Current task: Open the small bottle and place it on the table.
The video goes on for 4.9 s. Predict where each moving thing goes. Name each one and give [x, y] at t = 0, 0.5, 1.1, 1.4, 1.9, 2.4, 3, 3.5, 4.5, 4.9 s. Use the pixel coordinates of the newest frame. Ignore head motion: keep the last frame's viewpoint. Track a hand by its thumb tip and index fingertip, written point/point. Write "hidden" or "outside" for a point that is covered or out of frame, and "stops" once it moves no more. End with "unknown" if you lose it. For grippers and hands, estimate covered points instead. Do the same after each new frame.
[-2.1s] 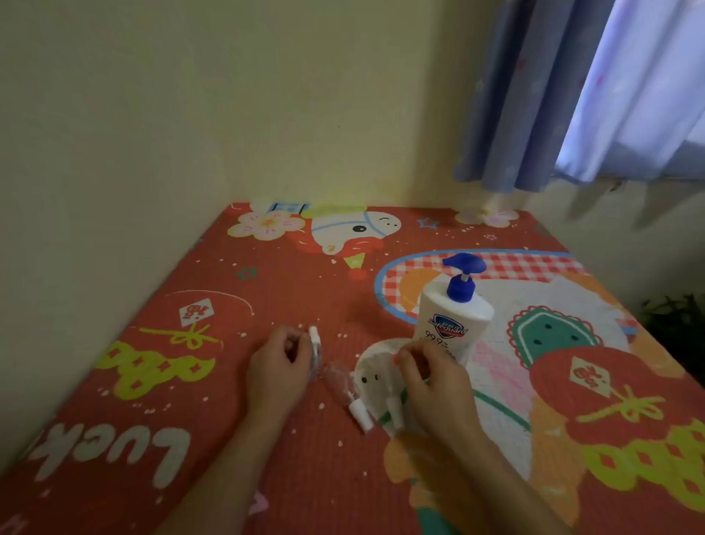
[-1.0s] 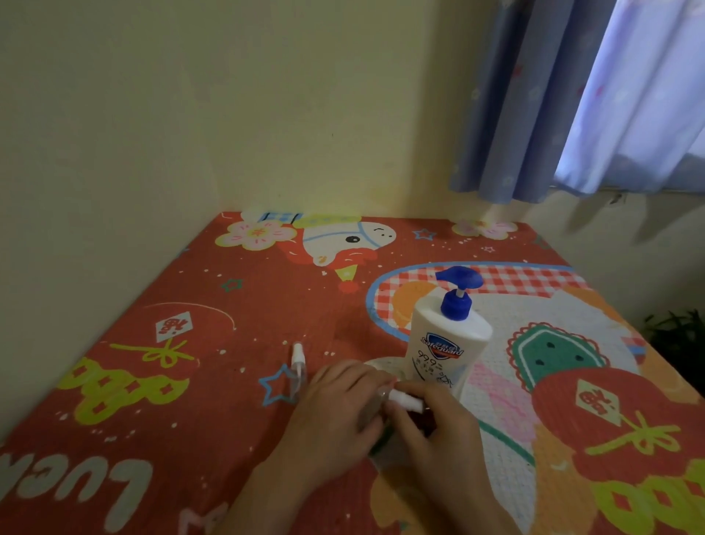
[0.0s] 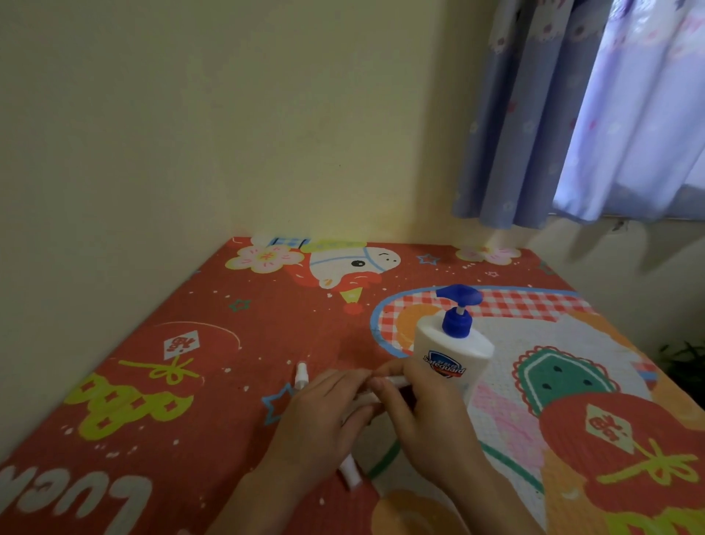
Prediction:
small clear plastic bottle: [355, 397] [349, 385] [348, 385] [344, 385] [342, 378] [350, 375] [348, 374] [313, 363] [323, 361] [324, 359]
white spray cap with dip tube: [394, 382] [382, 371] [382, 374] [381, 371] [372, 366] [383, 364] [389, 365] [398, 371] [362, 395] [362, 394]
left hand: [372, 401]/[378, 374] [354, 400]/[363, 365] [364, 392]/[364, 365] [356, 392]/[359, 364] [353, 384]/[357, 358] [360, 383]/[364, 359] [362, 379]/[357, 354] [329, 364]/[318, 340] [345, 361]/[338, 341] [347, 357]/[342, 341]
right hand: [374, 377]/[373, 380] [366, 376]/[369, 340] [371, 378]/[369, 371] [363, 360]/[363, 344] [359, 370]/[356, 361] [368, 355]/[367, 357] [376, 374]/[367, 360] [383, 369]/[383, 361] [357, 385]/[358, 388] [353, 384]/[354, 370]

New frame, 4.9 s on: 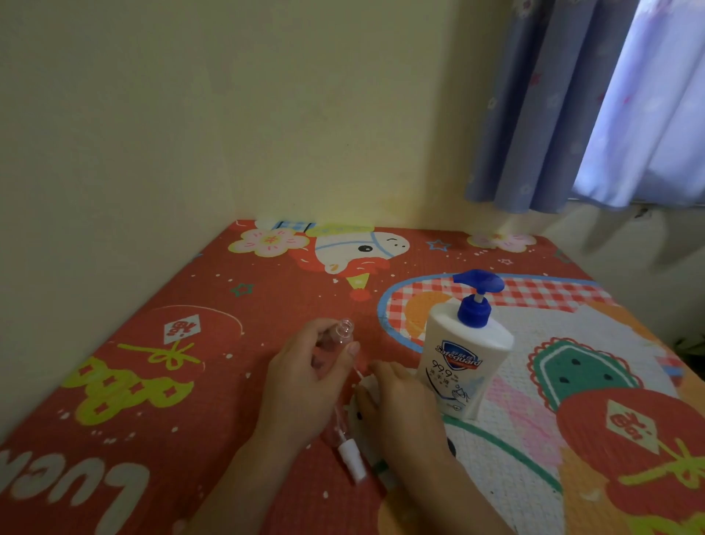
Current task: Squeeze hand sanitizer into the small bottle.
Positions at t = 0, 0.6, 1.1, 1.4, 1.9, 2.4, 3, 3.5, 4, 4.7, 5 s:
small clear plastic bottle: [329, 347] [367, 335] [400, 319] [412, 318] [412, 320] [417, 326] [421, 324] [420, 328] stops
white hand sanitizer bottle with blue pump: [462, 353] [467, 350] [468, 350] [466, 350] [463, 363] [463, 371] stops
left hand: [354, 346]/[349, 329] [394, 331]/[392, 317] [423, 315]/[423, 292] [434, 312]/[437, 290] [434, 316]/[440, 296] [439, 324]/[450, 301] [447, 328]/[447, 299] [441, 333]/[446, 305] [440, 333]/[442, 302] [439, 333]/[434, 301] [438, 332]/[435, 300]
right hand: [360, 374]/[361, 359] [457, 318]/[445, 313] [502, 272]/[468, 288] [492, 260]/[459, 282] [481, 284]/[465, 316] [471, 276]/[462, 312] [464, 277]/[442, 300] [461, 286]/[441, 305] [463, 288]/[439, 302] [471, 278]/[445, 289] [469, 280]/[444, 297]

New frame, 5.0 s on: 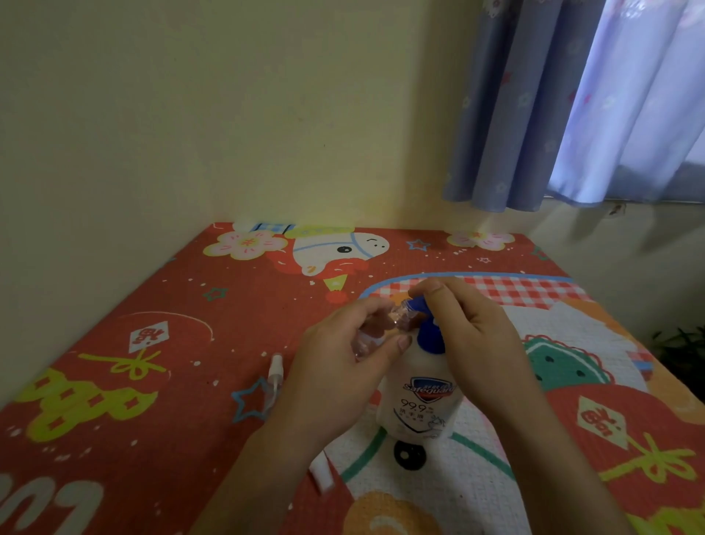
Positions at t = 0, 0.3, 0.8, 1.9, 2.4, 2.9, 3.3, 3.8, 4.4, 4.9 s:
right hand: [430, 280]/[405, 298] [430, 284]/[404, 298] [426, 289]/[401, 300] [449, 269]/[407, 282] [433, 279]/[406, 306] [430, 286]/[407, 301] [427, 284]/[408, 298] [429, 292]/[406, 305] [433, 274]/[399, 300] [429, 277]/[401, 304]

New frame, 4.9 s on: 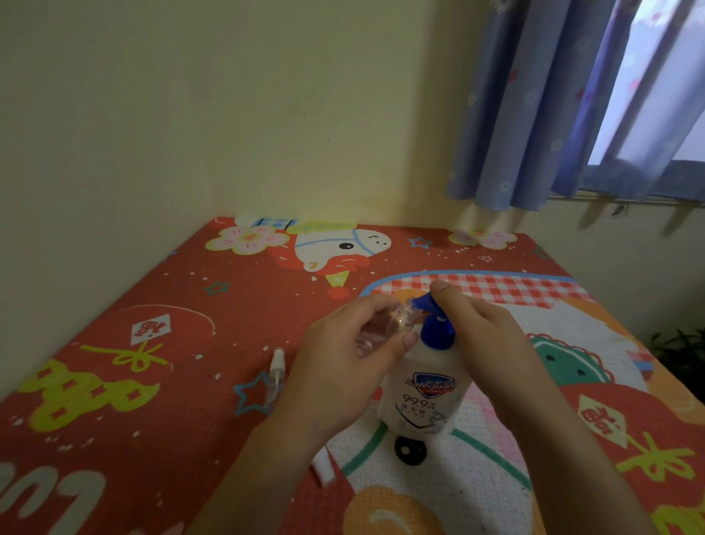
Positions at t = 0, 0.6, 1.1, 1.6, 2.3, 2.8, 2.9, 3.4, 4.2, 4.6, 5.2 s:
right hand: [434, 273]/[406, 299] [432, 280]/[404, 310] [432, 285]/[409, 328] [434, 274]/[406, 324] [432, 283]/[411, 330] [432, 285]/[412, 328] [433, 286]/[411, 328] [437, 272]/[401, 313] [426, 284]/[405, 327] [427, 290]/[408, 326] [436, 277]/[408, 325]

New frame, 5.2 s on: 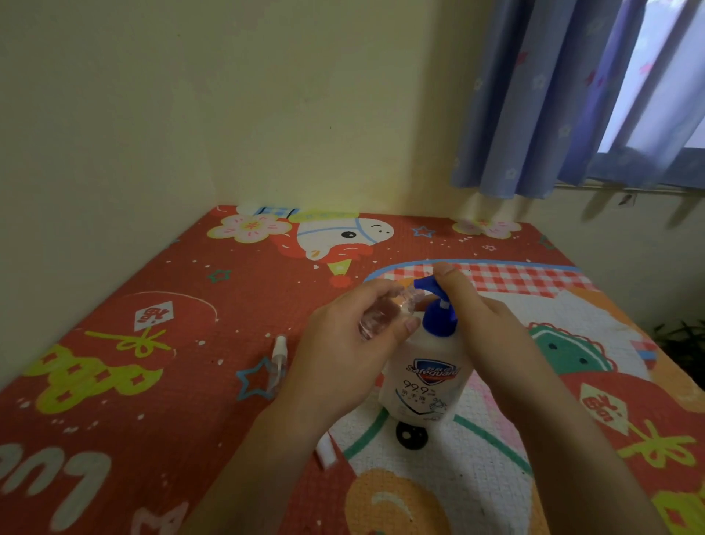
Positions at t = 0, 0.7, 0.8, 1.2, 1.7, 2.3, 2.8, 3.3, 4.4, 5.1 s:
left hand: [412, 316]/[410, 286] [409, 314]/[406, 284] [411, 312]/[408, 283] [414, 310]/[410, 281] [411, 318]/[408, 291] [415, 309]/[413, 285] [418, 310]/[412, 283] [420, 314]/[425, 295] [423, 309]/[424, 286] [420, 317]/[425, 293]

